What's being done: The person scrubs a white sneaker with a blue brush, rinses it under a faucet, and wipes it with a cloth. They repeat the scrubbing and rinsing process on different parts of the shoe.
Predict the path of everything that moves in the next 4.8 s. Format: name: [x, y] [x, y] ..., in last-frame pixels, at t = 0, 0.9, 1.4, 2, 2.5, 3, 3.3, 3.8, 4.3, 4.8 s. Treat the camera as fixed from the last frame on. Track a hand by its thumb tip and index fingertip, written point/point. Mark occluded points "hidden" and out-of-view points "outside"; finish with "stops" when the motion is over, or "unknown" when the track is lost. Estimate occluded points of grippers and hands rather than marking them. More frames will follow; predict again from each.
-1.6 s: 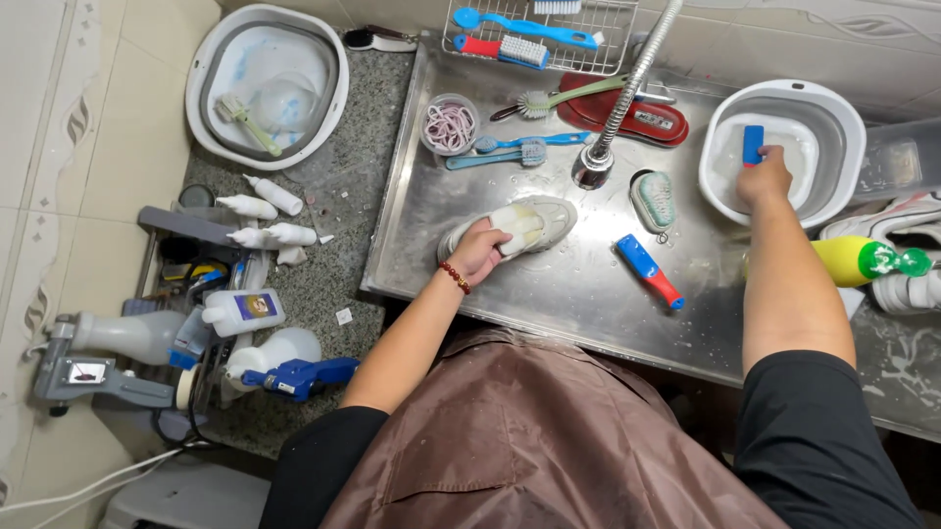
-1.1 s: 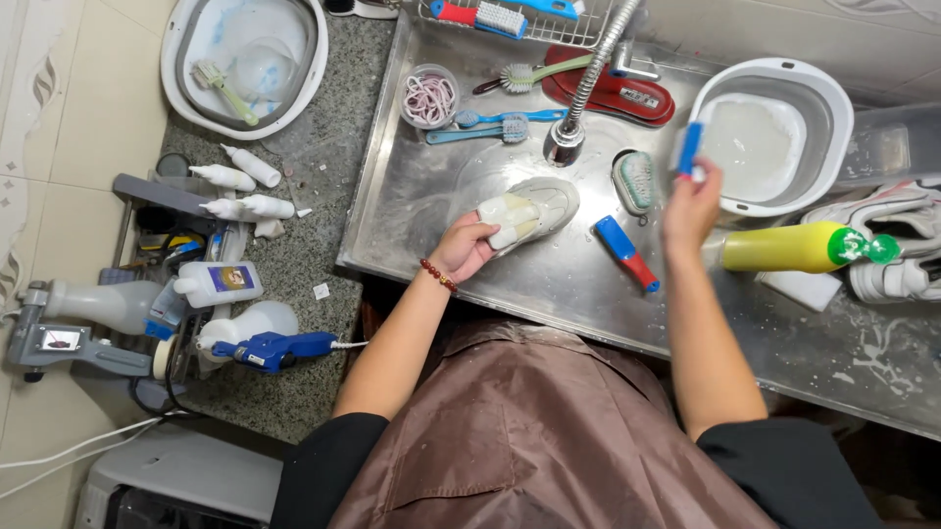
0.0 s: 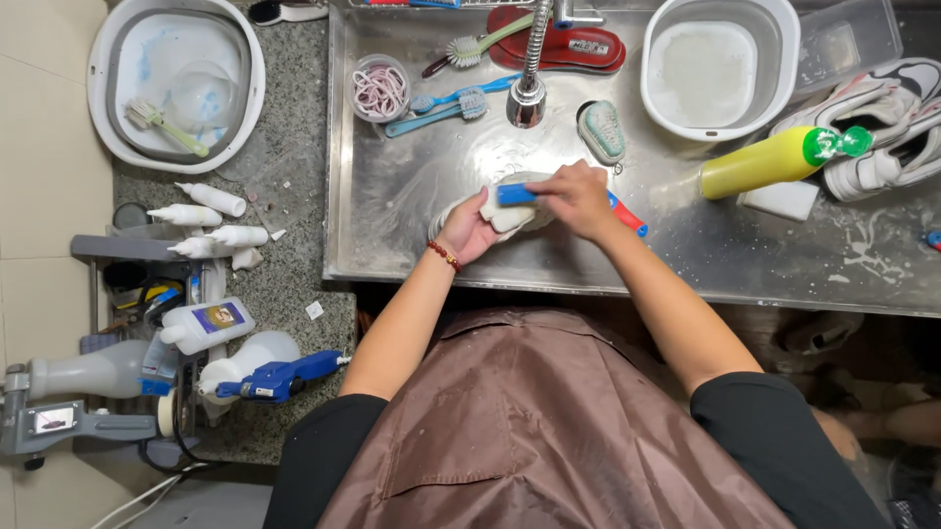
white sneaker with blue logo: [500, 210] [503, 197] [502, 202] [495, 199] [497, 190] [480, 184] [448, 180] [466, 181] [440, 179] [479, 185]
blue scrub brush with red handle: [522, 194] [501, 208] [537, 199] [552, 184] [545, 188] [715, 55] [730, 21] [662, 145] [658, 183] [601, 208]
left hand: [483, 188]/[511, 190] [477, 178]/[508, 181] [494, 180]/[513, 183] [505, 204]/[525, 202] [508, 219]/[511, 219] [466, 206]/[487, 197] [448, 202]/[467, 195] [439, 196]/[467, 189] [414, 186]/[452, 170] [456, 192]/[487, 184]
right hand: [534, 212]/[521, 197] [533, 215]/[525, 206] [548, 215]/[552, 200] [554, 201]/[556, 186] [555, 203]/[554, 187] [720, 76]/[724, 64] [726, 49]/[737, 30] [661, 166]/[670, 150] [662, 206]/[662, 191] [607, 227]/[617, 207]

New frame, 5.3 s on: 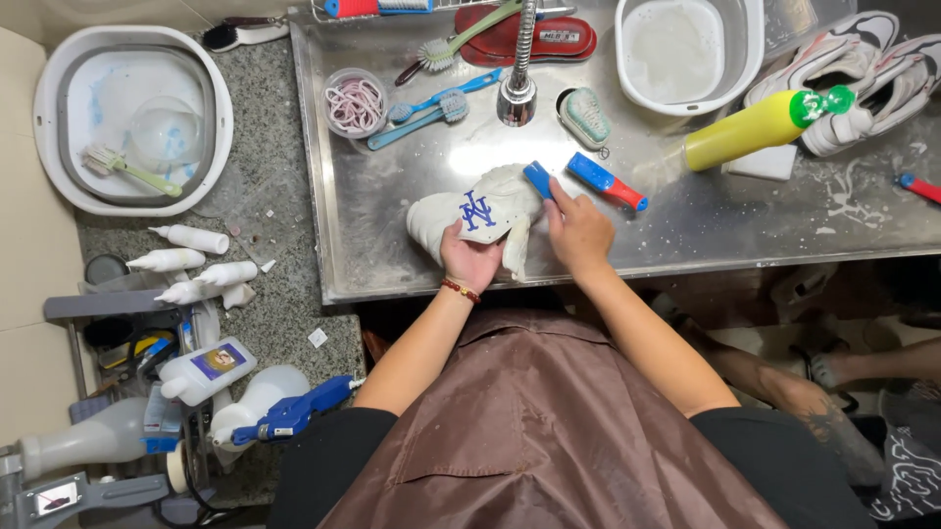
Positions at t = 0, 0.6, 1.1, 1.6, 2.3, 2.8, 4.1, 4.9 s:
white sneaker with blue logo: [473, 215] [479, 192] [482, 196] [481, 189] [478, 190] [476, 189] [477, 182] [480, 175]
blue scrub brush with red handle: [541, 185] [514, 202] [520, 217] [523, 203] [505, 212] [497, 197] [513, 196] [483, 200]
left hand: [458, 215]/[484, 196] [479, 203]/[503, 191] [457, 197]/[494, 184] [451, 192]/[490, 175] [453, 197]/[477, 178] [452, 200]/[477, 180] [452, 192]/[491, 183] [438, 195]/[486, 182]
right hand: [533, 210]/[532, 188] [539, 216]/[537, 194] [543, 226]/[537, 206] [539, 217]/[534, 197] [533, 217]/[521, 198] [523, 212]/[519, 190] [529, 211]/[521, 184] [511, 216]/[500, 192]

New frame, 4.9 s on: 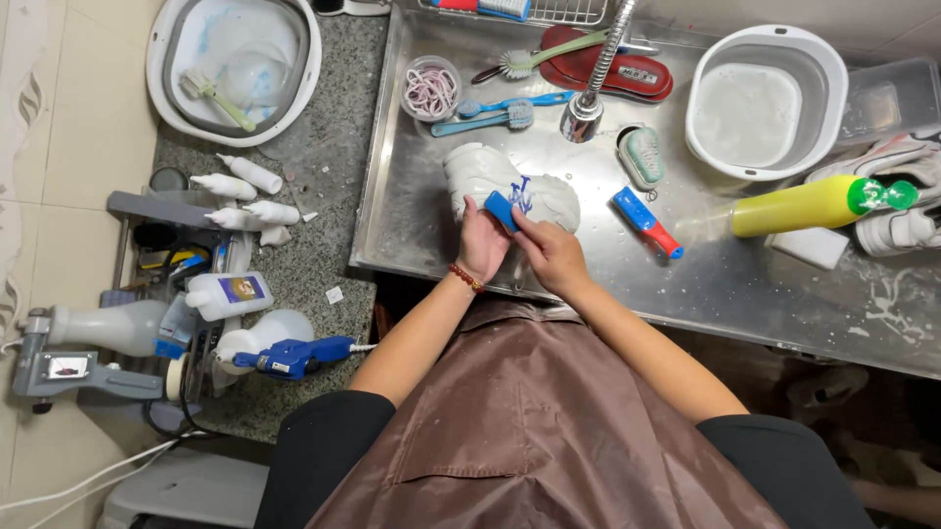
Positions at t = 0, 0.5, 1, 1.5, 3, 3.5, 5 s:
white sneaker with blue logo: [509, 193] [490, 196] [495, 202] [498, 197] [519, 211] [517, 202] [511, 212]
blue scrub brush with red handle: [504, 215] [512, 201] [502, 244] [500, 226] [547, 210] [560, 200] [557, 223]
left hand: [464, 200]/[513, 201] [443, 208]/[499, 196] [437, 210]/[494, 202] [446, 212]/[495, 201] [536, 239]/[535, 236] [537, 232]/[536, 228] [492, 201]/[532, 197]
right hand: [527, 237]/[522, 211] [526, 227]/[522, 200] [517, 258]/[508, 233] [524, 247]/[519, 221] [569, 231]/[565, 207] [568, 226]/[565, 202] [560, 246]/[561, 224]

